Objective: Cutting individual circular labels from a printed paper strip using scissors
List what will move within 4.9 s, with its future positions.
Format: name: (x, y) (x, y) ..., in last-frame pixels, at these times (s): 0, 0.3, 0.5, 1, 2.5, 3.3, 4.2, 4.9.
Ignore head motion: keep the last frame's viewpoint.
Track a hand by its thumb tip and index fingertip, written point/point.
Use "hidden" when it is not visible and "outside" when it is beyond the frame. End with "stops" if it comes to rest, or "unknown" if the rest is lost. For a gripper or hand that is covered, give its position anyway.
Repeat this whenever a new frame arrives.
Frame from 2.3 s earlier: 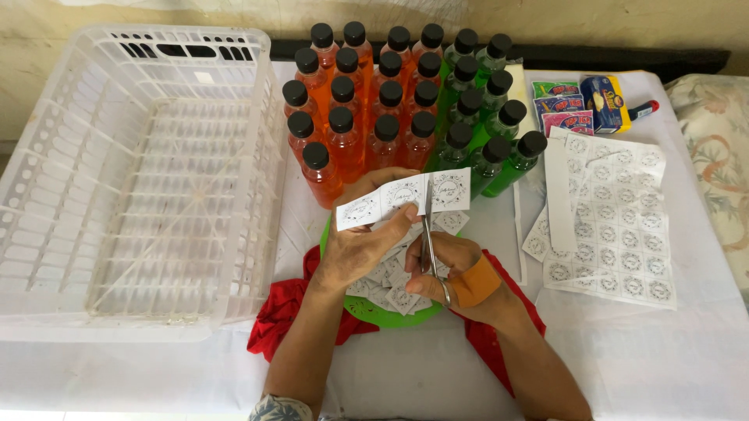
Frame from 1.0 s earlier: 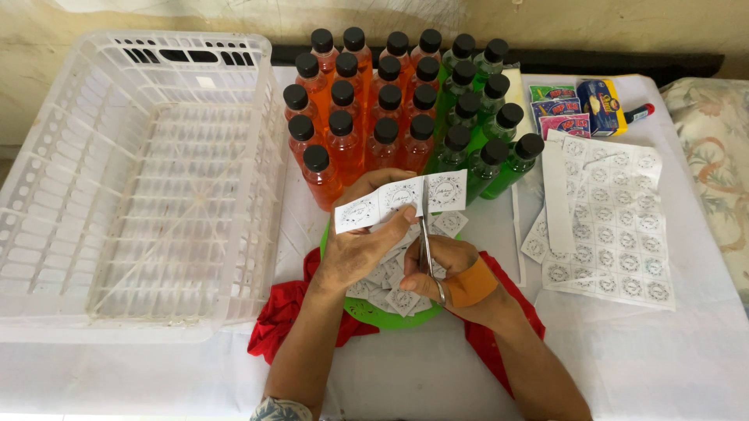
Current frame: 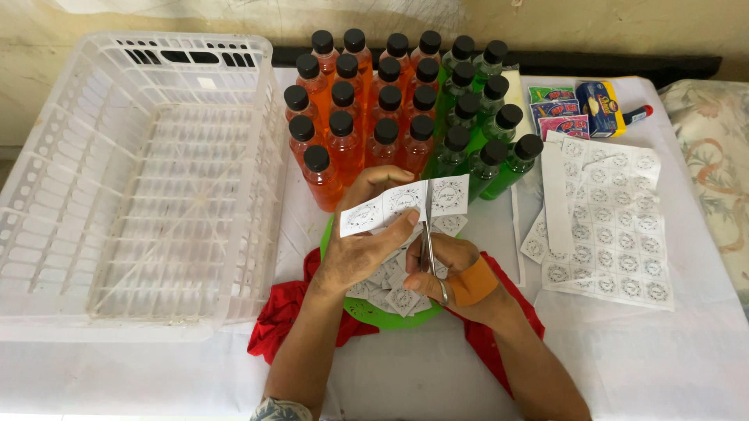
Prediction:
short printed label strip: (405, 203) (404, 204) (404, 204) (401, 205) (402, 213) (400, 211) (409, 219) (408, 220)
left hand: (415, 215)/(410, 179) (413, 214)/(407, 180) (413, 213)/(407, 185) (410, 214)/(406, 186) (416, 214)/(411, 186) (416, 212)/(413, 187) (420, 219)/(419, 193) (420, 217)/(421, 194)
right hand: (408, 276)/(406, 269) (408, 283)/(409, 273) (413, 278)/(405, 272) (415, 263)/(410, 282) (404, 277)/(401, 267) (410, 268)/(422, 277) (406, 282)/(413, 269) (408, 277)/(405, 260)

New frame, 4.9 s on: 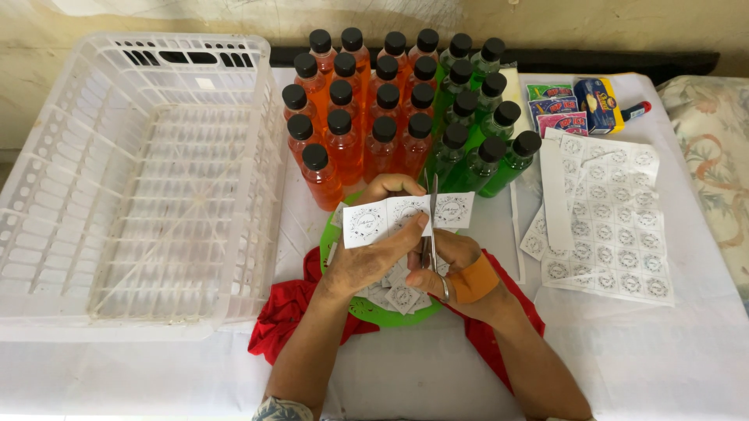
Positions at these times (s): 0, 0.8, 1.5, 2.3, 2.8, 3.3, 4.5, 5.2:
metal scissors: (433, 235) (432, 232) (435, 232) (455, 219) (510, 200) (502, 200) (424, 244) (419, 242)
short printed label strip: (406, 218) (404, 214) (406, 218) (389, 221) (408, 220) (406, 195) (415, 203) (410, 201)
left hand: (418, 215)/(419, 192) (421, 213)/(420, 187) (420, 216)/(421, 192) (420, 221)/(421, 198) (429, 227)/(431, 193) (389, 200)/(380, 168) (401, 208)/(391, 174) (398, 207)/(388, 171)
right hand: (407, 275)/(405, 258) (405, 274)/(403, 256) (410, 272)/(408, 265) (429, 273)/(417, 257) (452, 239)/(450, 227) (446, 238)/(444, 228) (400, 304)/(401, 274) (403, 276)/(406, 285)

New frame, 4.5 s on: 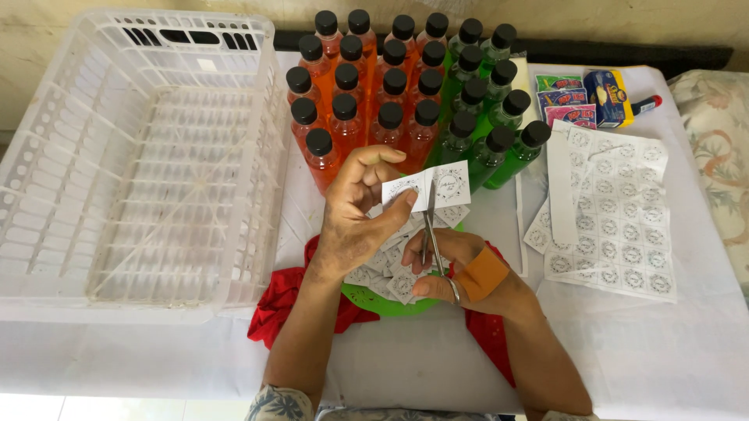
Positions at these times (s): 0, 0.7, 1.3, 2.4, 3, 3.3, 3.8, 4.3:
left hand: (410, 194)/(401, 158) (406, 192)/(398, 155) (405, 190)/(396, 156) (403, 189)/(402, 162) (413, 199)/(413, 164) (412, 199)/(412, 164) (411, 199)/(410, 165) (412, 199)/(414, 171)
right hand: (405, 292)/(406, 262) (410, 262)/(412, 272) (409, 265)/(412, 272) (404, 273)/(412, 274) (406, 283)/(418, 272) (411, 268)/(420, 271) (403, 276)/(415, 272) (404, 271)/(414, 270)

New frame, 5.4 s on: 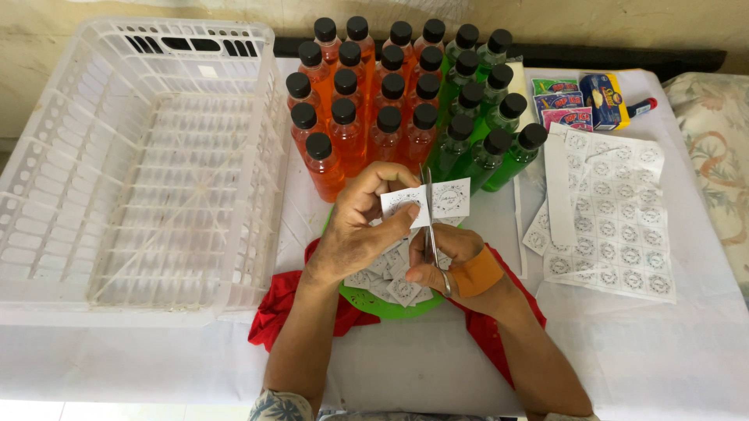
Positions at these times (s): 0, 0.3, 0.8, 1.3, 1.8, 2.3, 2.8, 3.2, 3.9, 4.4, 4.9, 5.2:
metal scissors: (431, 226) (430, 225) (437, 229) (434, 226) (432, 224) (568, 197) (692, 269) (620, 227) (574, 200) (600, 205) (680, 207) (702, 258)
short printed label strip: (425, 202) (424, 202) (412, 213) (408, 213) (406, 212) (393, 197) (382, 207) stops
long printed label strip: (559, 188) (559, 188) (559, 188) (559, 188) (559, 188) (559, 188) (559, 188) (559, 188) (560, 178) (573, 180) (611, 189) (583, 193)
left hand: (413, 207)/(417, 181) (413, 207)/(417, 180) (421, 213)/(426, 184) (419, 211)/(424, 181) (415, 215)/(422, 187) (403, 198)/(413, 177) (388, 150)/(398, 121) (411, 216)/(416, 191) (417, 262)/(428, 238) (416, 267)/(427, 245) (416, 267)/(424, 243) (427, 281)/(440, 258)
right hand: (404, 276)/(412, 267) (409, 263)/(418, 269) (404, 278)/(411, 263) (412, 262)/(415, 268) (417, 260)/(417, 267) (512, 250)/(490, 222) (591, 253)/(623, 215) outside/(748, 153) (545, 217)/(571, 215) (578, 220)/(588, 213) (623, 201)/(649, 203) (597, 224)/(632, 227)

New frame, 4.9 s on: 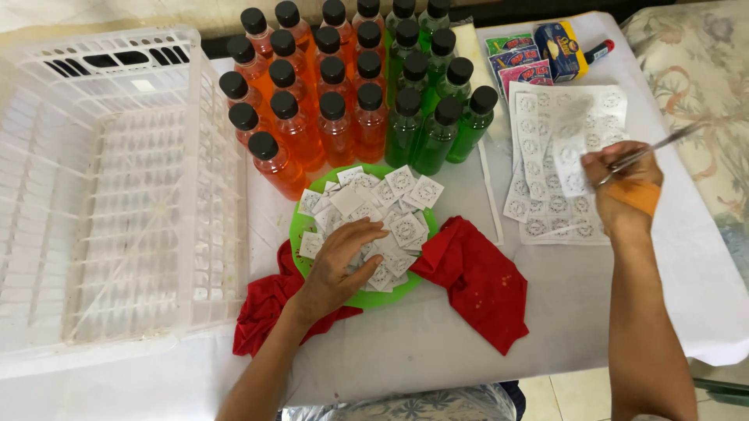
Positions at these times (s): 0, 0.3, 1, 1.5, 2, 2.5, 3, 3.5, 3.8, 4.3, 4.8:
metal scissors: (641, 153) (655, 207) (441, 185) (435, 178) (459, 188) (493, 186) (479, 185) (513, 203) (504, 223) (604, 141) (591, 122)
long printed label strip: (570, 146) (528, 159) (301, 224) (306, 209) (373, 206) (389, 192) (395, 211) (388, 212) (393, 193) (317, 170) (271, 179)
long printed label strip: hidden hidden (295, 216) hidden hidden hidden (411, 174) (409, 174) (452, 154) (519, 123) (525, 167)
left hand: (381, 258)/(386, 233) (392, 272)/(401, 247) (325, 210)/(342, 211) (326, 206)/(351, 217) (374, 219)/(385, 211) (383, 213)/(384, 241) (380, 236)/(381, 262) (379, 221)/(374, 253) (387, 225)/(380, 252) (335, 200)/(352, 206) (289, 189)/(284, 156)
right hand: (587, 156)/(611, 153) (551, 187)/(584, 185) (370, 209)/(390, 193) (378, 200)/(393, 188) (394, 210)/(403, 200) (397, 216)/(417, 201) (396, 240)/(414, 222) (410, 224)/(425, 210) (410, 216)/(424, 200) (535, 139)/(551, 125) (531, 139)/(548, 134)

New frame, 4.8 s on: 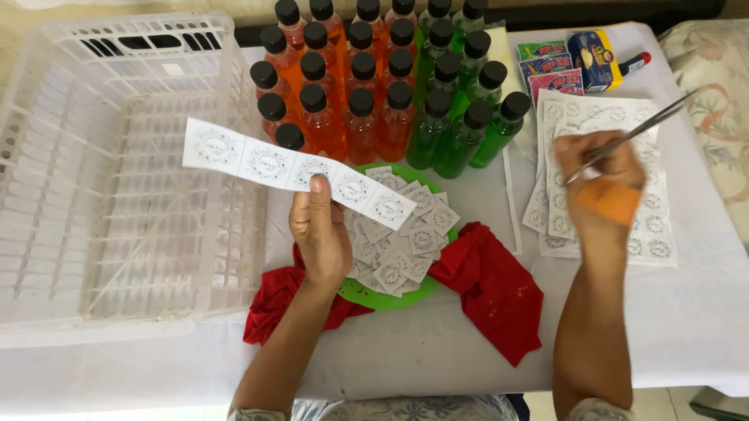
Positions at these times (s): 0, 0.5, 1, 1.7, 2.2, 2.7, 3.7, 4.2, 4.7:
metal scissors: (630, 136) (470, 174) (423, 228) (402, 204) stops
long printed label strip: (298, 172) (327, 203) (271, 138) (323, 167) (321, 180) (323, 177) (321, 176) stops
left hand: (318, 184)/(314, 151) (362, 203)/(369, 194) (317, 142)/(316, 147) (383, 184)/(374, 165) (382, 178)/(376, 173) (382, 178)/(384, 180) (380, 181)/(369, 158) stops
right hand: (564, 149)/(583, 145) (404, 200)/(424, 187) (393, 256)/(396, 235) (381, 258)/(380, 227) (383, 262)/(382, 229) (384, 264)/(379, 233) (380, 259)/(377, 232) (390, 248)/(376, 222) (390, 259)/(376, 222)

